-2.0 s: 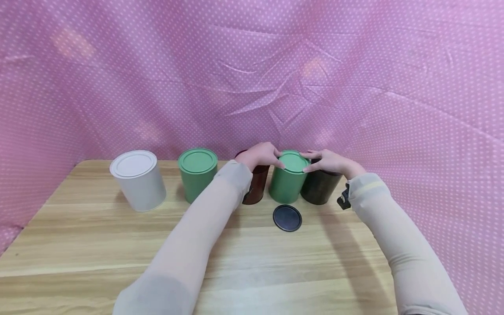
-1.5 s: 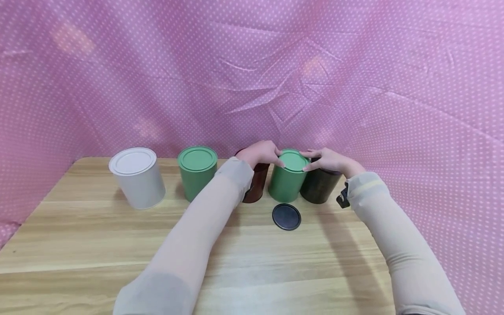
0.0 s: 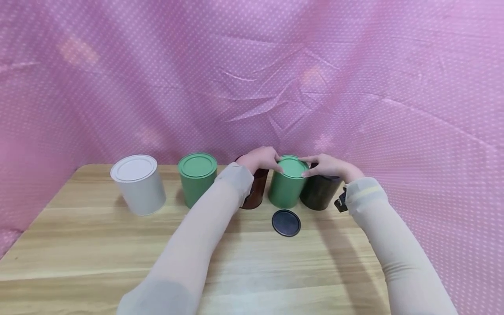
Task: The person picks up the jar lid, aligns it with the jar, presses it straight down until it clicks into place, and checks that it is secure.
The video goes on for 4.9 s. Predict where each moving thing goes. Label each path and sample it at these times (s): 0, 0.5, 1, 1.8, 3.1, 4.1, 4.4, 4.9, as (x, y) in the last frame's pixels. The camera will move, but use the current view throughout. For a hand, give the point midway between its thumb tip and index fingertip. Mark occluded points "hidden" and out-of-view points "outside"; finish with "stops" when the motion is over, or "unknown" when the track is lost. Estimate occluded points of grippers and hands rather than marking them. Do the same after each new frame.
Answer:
left hand: (279, 165) (281, 164) (289, 179) (293, 206) (281, 221) (277, 223) stops
right hand: (296, 166) (299, 166) (303, 175) (302, 196) (293, 219) (288, 223) stops

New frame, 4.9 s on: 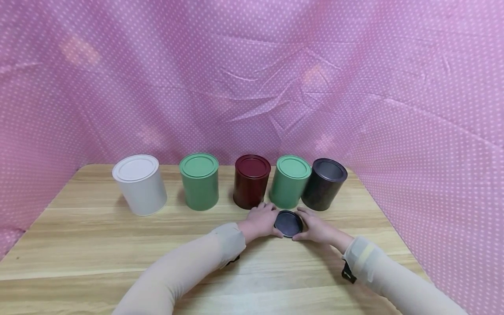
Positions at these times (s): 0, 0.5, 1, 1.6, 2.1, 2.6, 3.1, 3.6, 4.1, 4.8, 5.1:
black round jar lid: (288, 224) (290, 222) (292, 218) (304, 208) (318, 202) (333, 189) (340, 169) (337, 163) (334, 166) (332, 168) (331, 169)
left hand: (278, 223) (281, 222) (282, 217) (293, 206) (306, 198) (318, 186) (326, 168) (324, 161) (323, 164) (320, 167) (319, 170)
right hand: (290, 225) (290, 225) (294, 219) (307, 209) (320, 203) (334, 190) (341, 171) (338, 164) (336, 166) (333, 168) (333, 169)

